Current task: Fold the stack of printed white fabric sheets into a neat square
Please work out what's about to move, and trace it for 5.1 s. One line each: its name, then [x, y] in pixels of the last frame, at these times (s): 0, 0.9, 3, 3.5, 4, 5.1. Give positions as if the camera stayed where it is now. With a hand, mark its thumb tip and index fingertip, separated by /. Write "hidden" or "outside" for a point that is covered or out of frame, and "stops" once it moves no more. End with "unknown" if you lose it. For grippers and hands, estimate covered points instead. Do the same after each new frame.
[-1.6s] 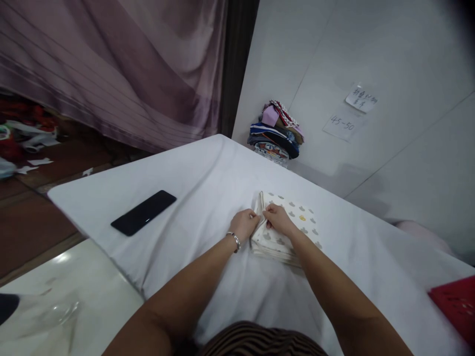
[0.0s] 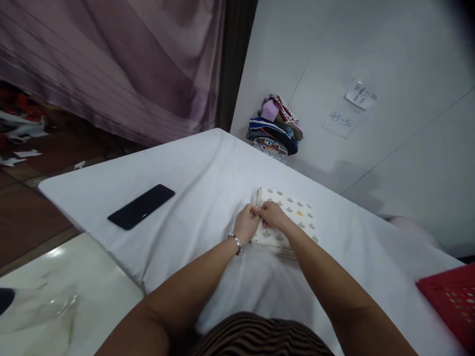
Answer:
folded white printed fabric: [284, 221] [284, 221] [281, 221] [280, 220] [279, 221] [305, 222]
left hand: [257, 215]/[257, 212] [256, 215]/[255, 215] [259, 222]/[258, 221] [261, 223]/[258, 218] [263, 221]/[258, 210] [313, 263]/[298, 251]

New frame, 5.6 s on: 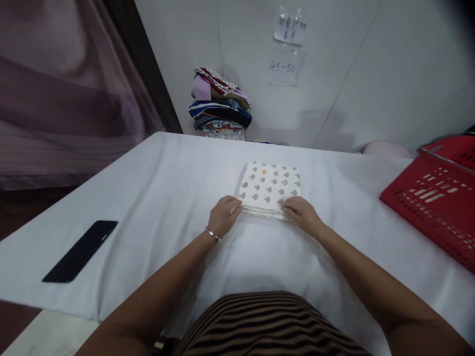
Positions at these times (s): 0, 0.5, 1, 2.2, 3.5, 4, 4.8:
left hand: [240, 207]/[242, 204] [246, 205]/[248, 206] [253, 205]/[256, 207] [262, 203]/[263, 206] [260, 207]/[262, 211] [262, 208]/[264, 208] [256, 205]/[256, 208]
right hand: [286, 206]/[281, 207] [283, 208]/[280, 211] [286, 207]/[280, 207] [283, 210]/[278, 205] [291, 215]/[286, 217] [292, 214]/[283, 210] [292, 215]/[284, 213]

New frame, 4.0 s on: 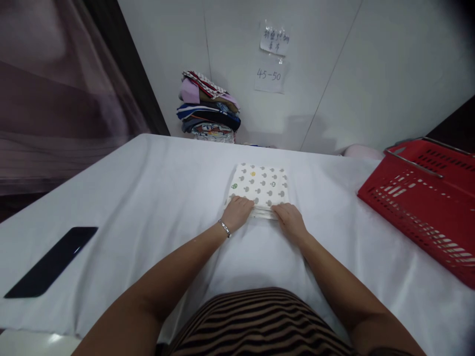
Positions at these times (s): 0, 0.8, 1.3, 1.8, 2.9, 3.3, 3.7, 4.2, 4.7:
left hand: [250, 207]/[253, 208] [245, 205]/[245, 208] [253, 210]/[256, 208] [261, 210]/[261, 213] [235, 206]/[242, 202] [230, 205]/[233, 205] [228, 206]/[232, 203] [229, 211]/[231, 205] [228, 207]/[231, 203]

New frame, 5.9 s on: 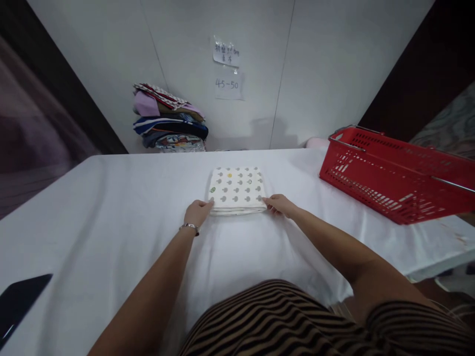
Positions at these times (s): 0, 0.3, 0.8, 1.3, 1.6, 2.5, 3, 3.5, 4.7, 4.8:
left hand: [213, 202]/[207, 207] [214, 206]/[206, 203] [215, 204]/[206, 202] [215, 205]/[207, 202] [213, 202]/[206, 202] [224, 185]/[219, 177] [230, 174]/[224, 168] [215, 179]/[210, 179] [210, 210]/[206, 206] [212, 214]/[211, 211]
right hand: [262, 199]/[268, 206] [260, 200]/[269, 203] [258, 199]/[269, 202] [259, 201]/[269, 207] [259, 191]/[264, 197] [240, 180]/[246, 172] [242, 173]/[247, 166] [252, 182]/[258, 174] [244, 212]/[241, 206] [240, 214]/[236, 211]

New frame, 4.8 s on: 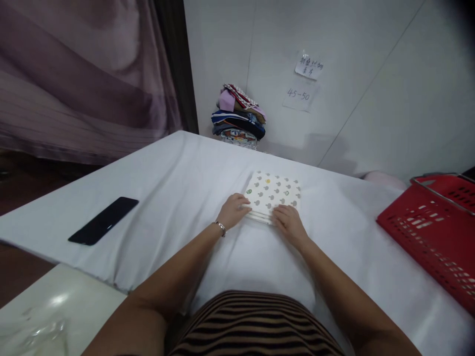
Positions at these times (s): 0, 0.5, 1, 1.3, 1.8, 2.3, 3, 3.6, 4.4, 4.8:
left hand: [250, 207]/[249, 203] [250, 211]/[256, 211] [259, 212]/[257, 213] [257, 210]/[257, 213] [258, 217]/[259, 217] [259, 213]/[257, 215] [258, 214]/[256, 215] [258, 222]/[256, 218] [259, 217]/[258, 215] [259, 215]/[257, 215]

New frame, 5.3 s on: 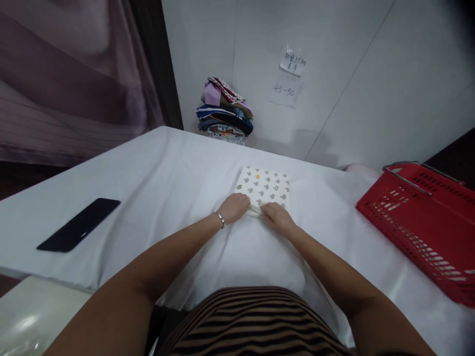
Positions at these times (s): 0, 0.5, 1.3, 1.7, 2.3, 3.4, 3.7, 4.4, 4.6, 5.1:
left hand: [250, 207]/[247, 207] [249, 210]/[247, 211] [248, 209]/[248, 208] [244, 209]/[249, 207] [239, 206]/[248, 201] [237, 205]/[244, 203] stops
right hand: [263, 216]/[259, 209] [265, 215]/[260, 211] [265, 218]/[261, 208] [274, 217]/[267, 208] [280, 217]/[271, 206] [291, 180]/[289, 179] [287, 175]/[287, 176] [286, 174]/[288, 171] [270, 171]/[269, 165] [249, 183]/[246, 173]

